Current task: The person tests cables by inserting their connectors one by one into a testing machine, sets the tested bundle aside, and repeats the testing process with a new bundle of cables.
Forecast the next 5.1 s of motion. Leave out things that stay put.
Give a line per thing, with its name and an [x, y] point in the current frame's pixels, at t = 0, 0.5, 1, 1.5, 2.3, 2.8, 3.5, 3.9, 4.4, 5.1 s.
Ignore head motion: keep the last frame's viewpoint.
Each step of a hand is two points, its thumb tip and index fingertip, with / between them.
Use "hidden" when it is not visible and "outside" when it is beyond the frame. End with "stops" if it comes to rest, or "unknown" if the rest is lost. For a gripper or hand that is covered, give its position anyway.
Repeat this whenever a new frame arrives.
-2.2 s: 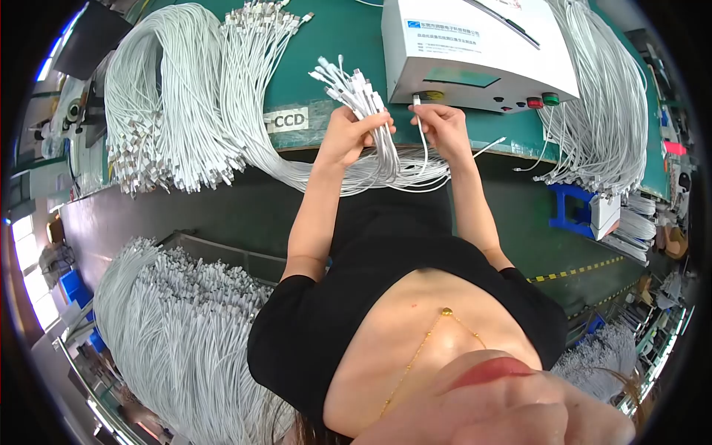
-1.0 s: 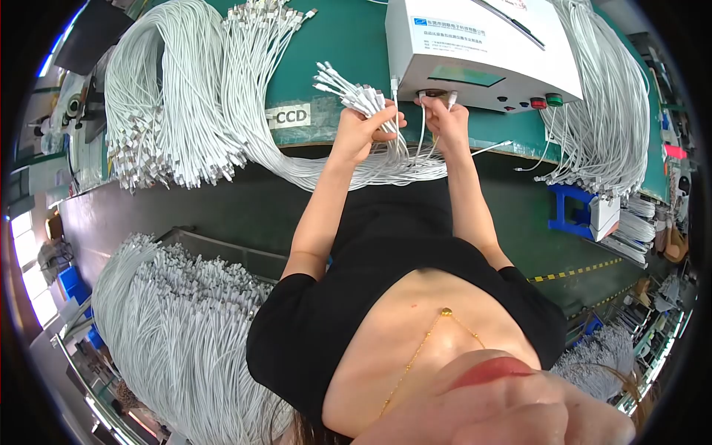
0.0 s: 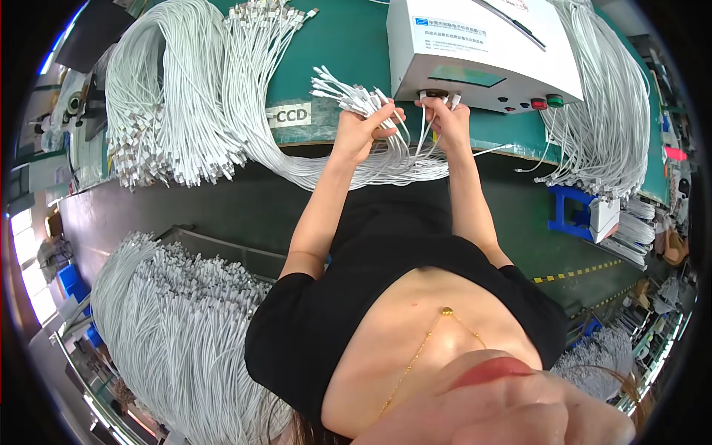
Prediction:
left hand: [391, 108]/[389, 102] [406, 124]/[401, 120] [398, 115]/[395, 109] [399, 121]/[395, 110] [397, 119]/[390, 110] [395, 122]/[393, 114] [405, 126]/[397, 121] [386, 109]/[386, 107] [405, 124]/[399, 115] [397, 119]/[394, 114]
right hand: [426, 100]/[425, 105] [409, 113]/[405, 114] [427, 99]/[423, 101] [409, 115]/[409, 120] [421, 102]/[417, 102] [426, 99]/[431, 102] [414, 117]/[412, 114] [425, 100]/[424, 102] [410, 115]/[408, 114] [428, 116]/[428, 102]

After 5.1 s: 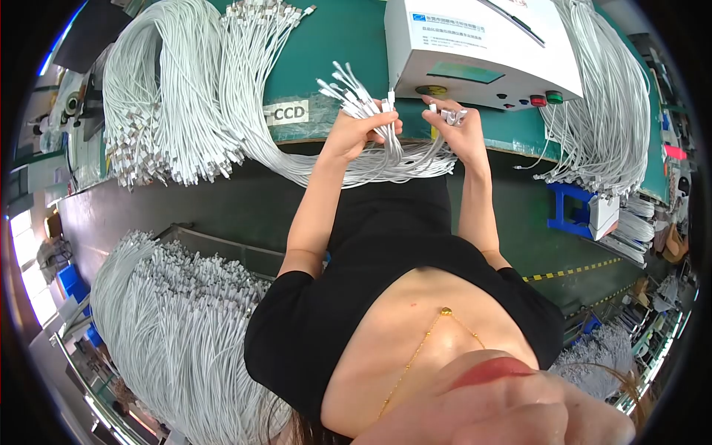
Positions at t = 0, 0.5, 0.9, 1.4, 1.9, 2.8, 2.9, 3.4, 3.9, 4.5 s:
left hand: [394, 116]/[392, 111] [392, 110]/[389, 106] [390, 114]/[382, 110] [401, 114]/[395, 117] [392, 112]/[390, 107] [389, 104]/[385, 99] [392, 107]/[385, 102] [398, 116]/[398, 107] [398, 114]/[390, 106] [394, 110]/[395, 102]
right hand: [427, 113]/[427, 99] [422, 98]/[416, 100] [423, 92]/[415, 94] [422, 102]/[419, 107] stops

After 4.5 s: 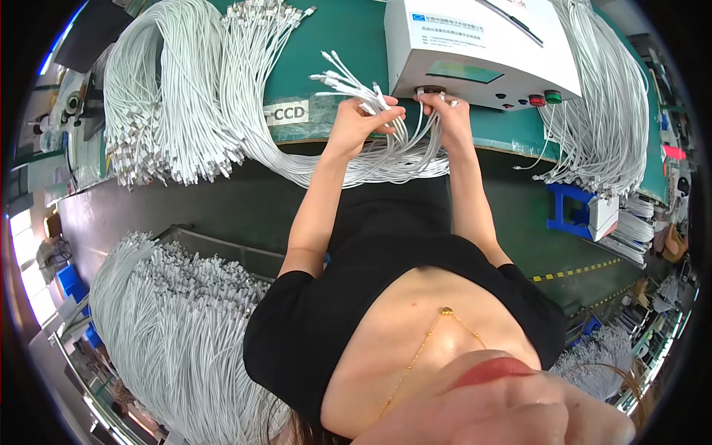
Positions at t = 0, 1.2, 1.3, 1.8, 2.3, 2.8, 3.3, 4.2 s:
left hand: [393, 110]/[394, 102] [397, 119]/[399, 116] [389, 111]/[391, 108] [397, 111]/[387, 106] [395, 115]/[394, 96] [397, 113]/[392, 105] [413, 131]/[406, 124] [393, 111]/[390, 104]

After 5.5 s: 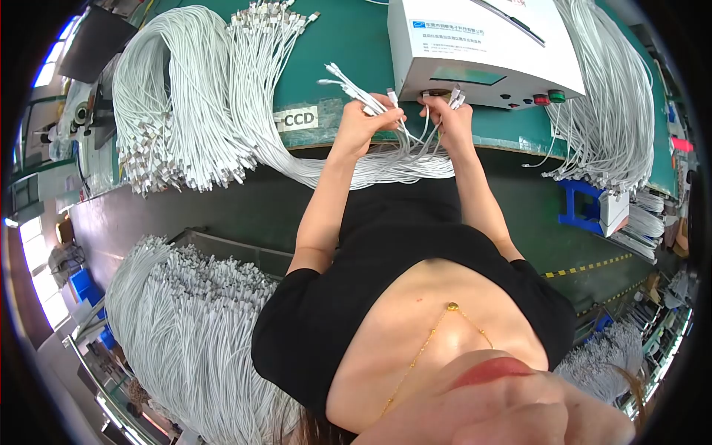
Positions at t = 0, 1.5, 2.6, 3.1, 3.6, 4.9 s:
left hand: [398, 112]/[394, 107] [392, 101]/[393, 120] [400, 97]/[398, 114] [407, 116]/[410, 115] [394, 99]/[400, 90] [417, 131]/[418, 130]
right hand: [428, 99]/[424, 103] [403, 136]/[405, 138] [409, 128]/[407, 133] [419, 128]/[414, 133] [431, 114]/[421, 115] [433, 115]/[424, 123]

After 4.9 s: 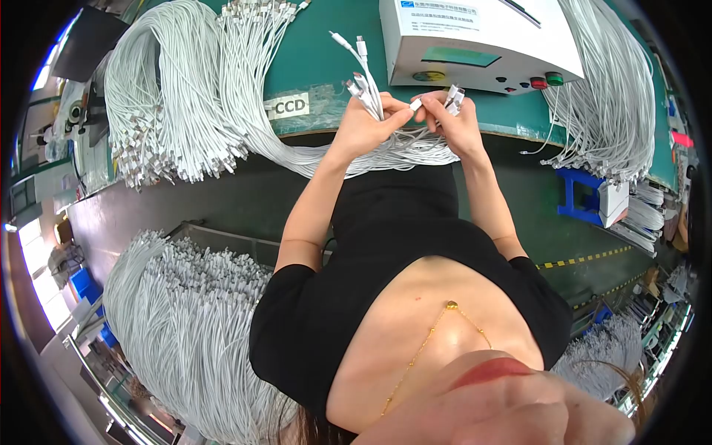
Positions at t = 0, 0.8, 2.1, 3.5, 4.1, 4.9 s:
left hand: [409, 114]/[410, 113] [409, 110]/[401, 110] [389, 88]/[394, 85] [409, 114]/[404, 105] [397, 101]/[392, 90] [363, 82]/[370, 76]
right hand: [425, 97]/[416, 106] [461, 92]/[452, 99] [415, 108]/[411, 107] [413, 94]/[407, 95] [420, 81]/[415, 88] [421, 82]/[418, 84]

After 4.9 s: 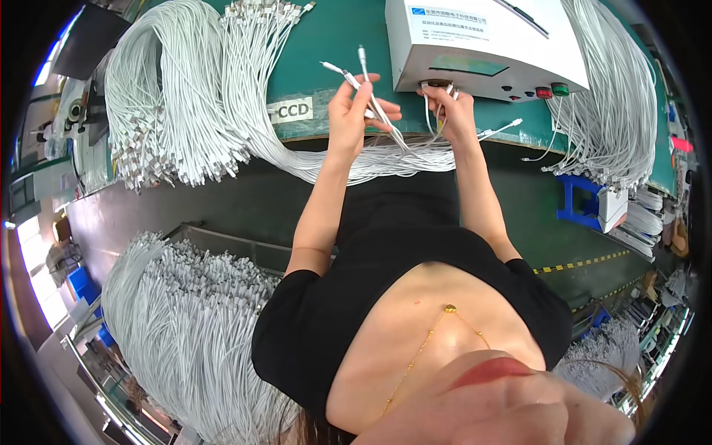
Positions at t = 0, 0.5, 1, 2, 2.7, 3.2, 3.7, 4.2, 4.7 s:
bundle of white cables: [395, 159] [396, 159] [394, 159] [394, 160] [396, 161] [396, 159] [392, 161] [381, 162] [380, 164]
left hand: [370, 88]/[377, 83] [412, 128]/[411, 119] [383, 95]/[395, 94] [385, 94]/[396, 88] [401, 112]/[404, 100] [406, 114]/[406, 110] [390, 109]/[391, 105] [262, 39]/[243, 27] [264, 38]/[245, 27]
right hand: [427, 90]/[424, 92] [417, 102]/[411, 102] [430, 90]/[426, 95] [427, 90]/[423, 96] [427, 94]/[423, 97] [417, 105]/[410, 108] [429, 98]/[423, 102] stops

